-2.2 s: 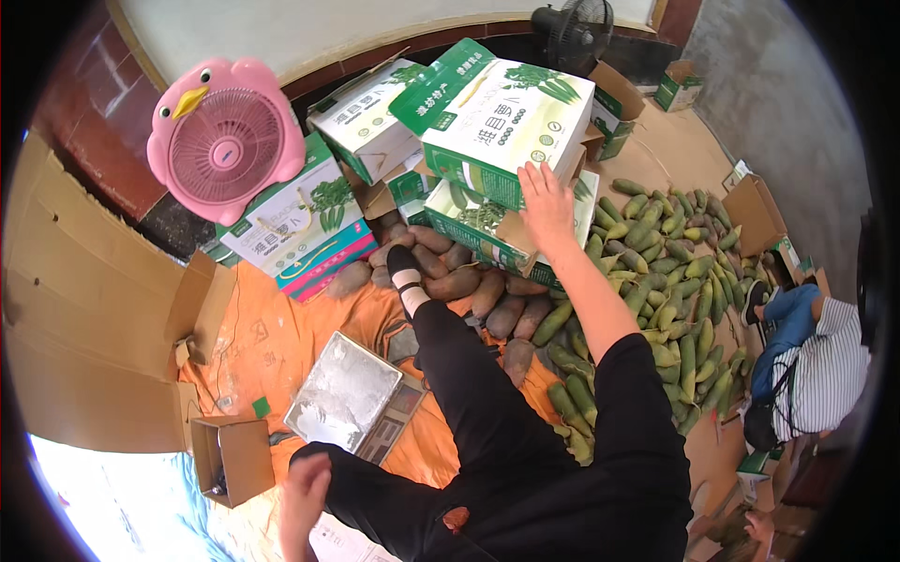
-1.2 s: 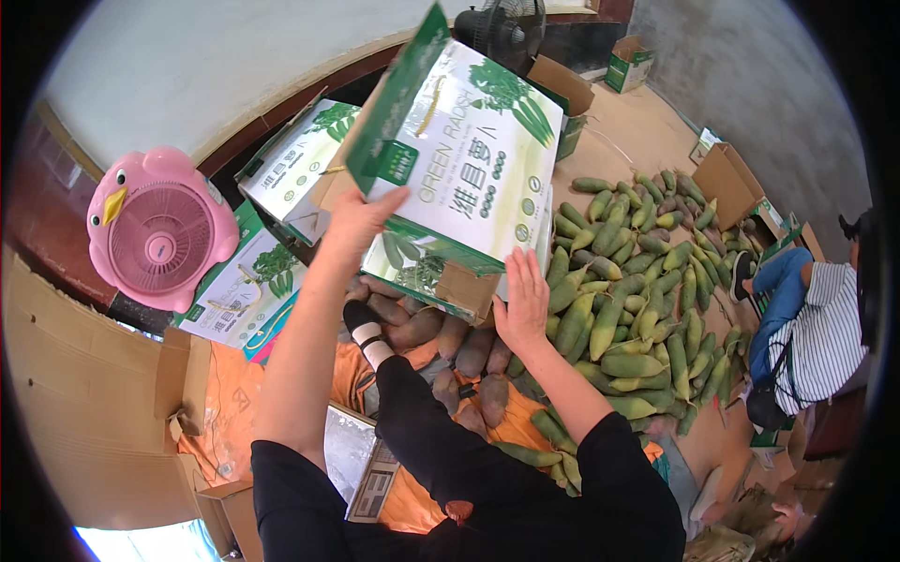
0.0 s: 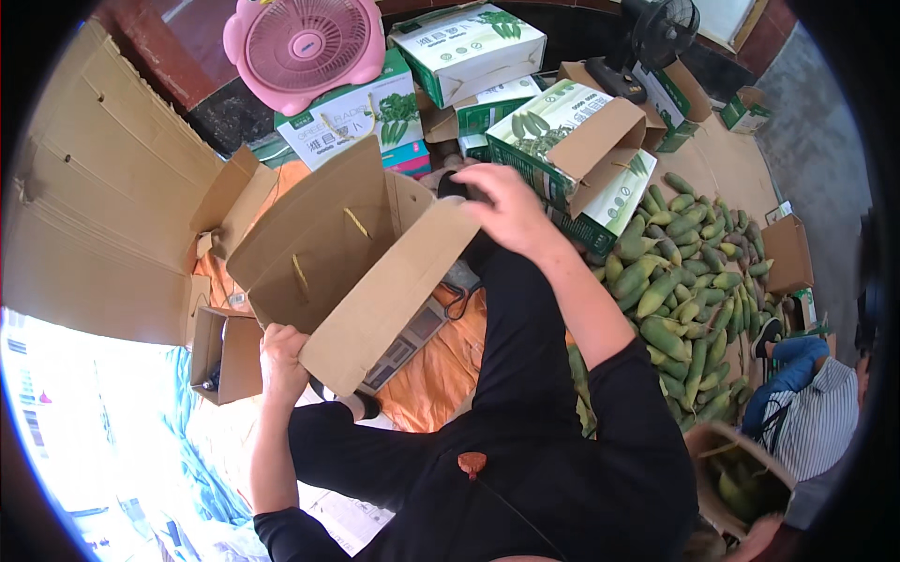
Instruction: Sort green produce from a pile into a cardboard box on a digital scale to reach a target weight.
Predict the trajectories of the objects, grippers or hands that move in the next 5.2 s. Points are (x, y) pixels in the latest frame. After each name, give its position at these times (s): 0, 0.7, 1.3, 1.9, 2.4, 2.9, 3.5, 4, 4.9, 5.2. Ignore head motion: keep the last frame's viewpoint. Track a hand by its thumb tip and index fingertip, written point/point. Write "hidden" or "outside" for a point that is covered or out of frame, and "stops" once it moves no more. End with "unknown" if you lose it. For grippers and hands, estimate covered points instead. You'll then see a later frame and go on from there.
green and white cardboard radish box: (352, 267) (343, 297) (331, 299) (334, 307) (336, 305) (342, 305) (338, 305) (339, 302) (326, 309) (323, 317)
green radish with long root: hidden hidden hidden hidden hidden hidden hidden (611, 317) (379, 291) (376, 293)
left hand: (311, 349)/(311, 343) (311, 389)/(314, 368) (359, 357)/(356, 348) (350, 364)/(348, 355) (348, 365)/(347, 352) (351, 364)/(351, 352) (351, 363)/(352, 352) (353, 365)/(356, 352) (357, 358)/(355, 352) (352, 364)/(355, 360)
right hand: (469, 206)/(460, 180) (386, 317)/(386, 321) (391, 313)/(388, 308) (537, 326)/(537, 325) (535, 370)/(537, 372) (570, 354)/(570, 351) (611, 369)/(617, 355) (605, 334)/(613, 312) (358, 311)/(345, 303) (346, 354)/(344, 346)

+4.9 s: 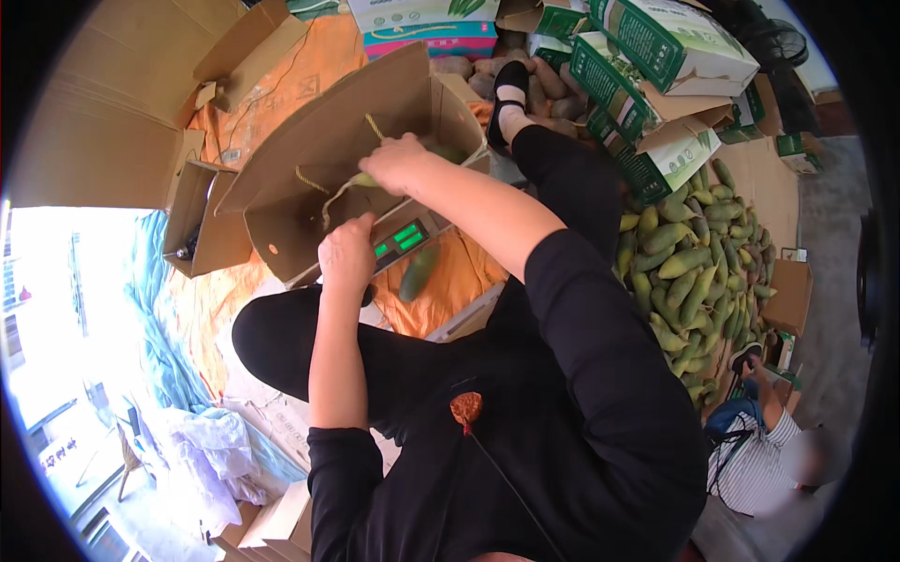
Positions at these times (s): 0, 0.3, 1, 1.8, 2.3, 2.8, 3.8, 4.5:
green and white cardboard radish box: (345, 169) (338, 178) (362, 180) (358, 170) (356, 166) (362, 164) (350, 162) (342, 165)
green radish: (418, 273) (418, 273) (410, 295) (438, 301) (338, 181) hidden hidden hidden
left hand: (369, 234)/(368, 227) (361, 241)/(366, 236) (372, 251)/(376, 244) (368, 240)/(374, 233) (372, 235)/(377, 232) (366, 233)/(358, 241) (354, 237)/(357, 226) (350, 240)/(353, 224)
right hand: (382, 179)/(368, 167) (364, 226)/(362, 216) (409, 279)/(400, 270) (466, 293)/(435, 285) (377, 196)/(345, 164) (322, 224)/(315, 215) (570, 317)/(572, 316) (586, 344)/(604, 339)

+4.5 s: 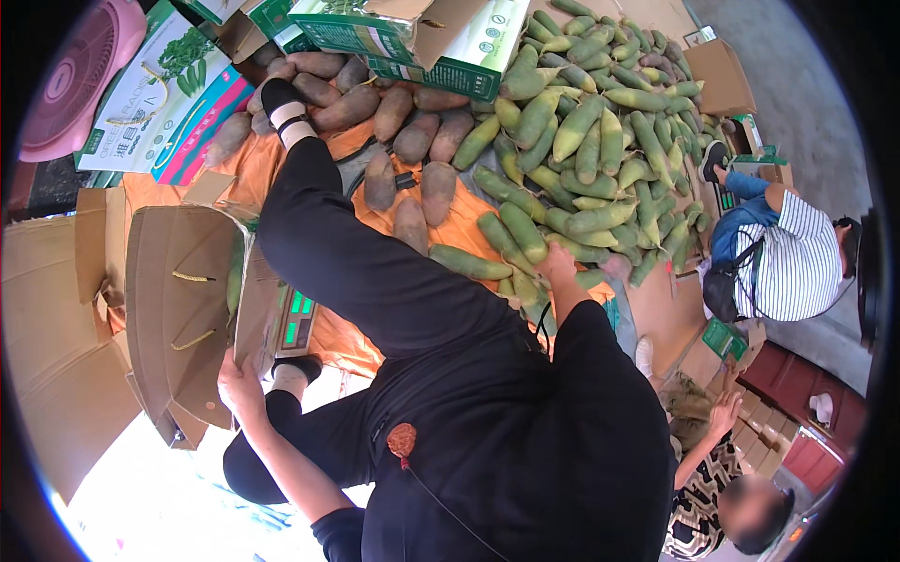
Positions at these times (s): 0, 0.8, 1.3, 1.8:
green radish: (523, 233) (374, 133) (200, 341) (226, 344)
right hand: (535, 267)/(552, 248) (430, 183)/(415, 141) (224, 296)/(212, 289) (215, 327)/(198, 317)

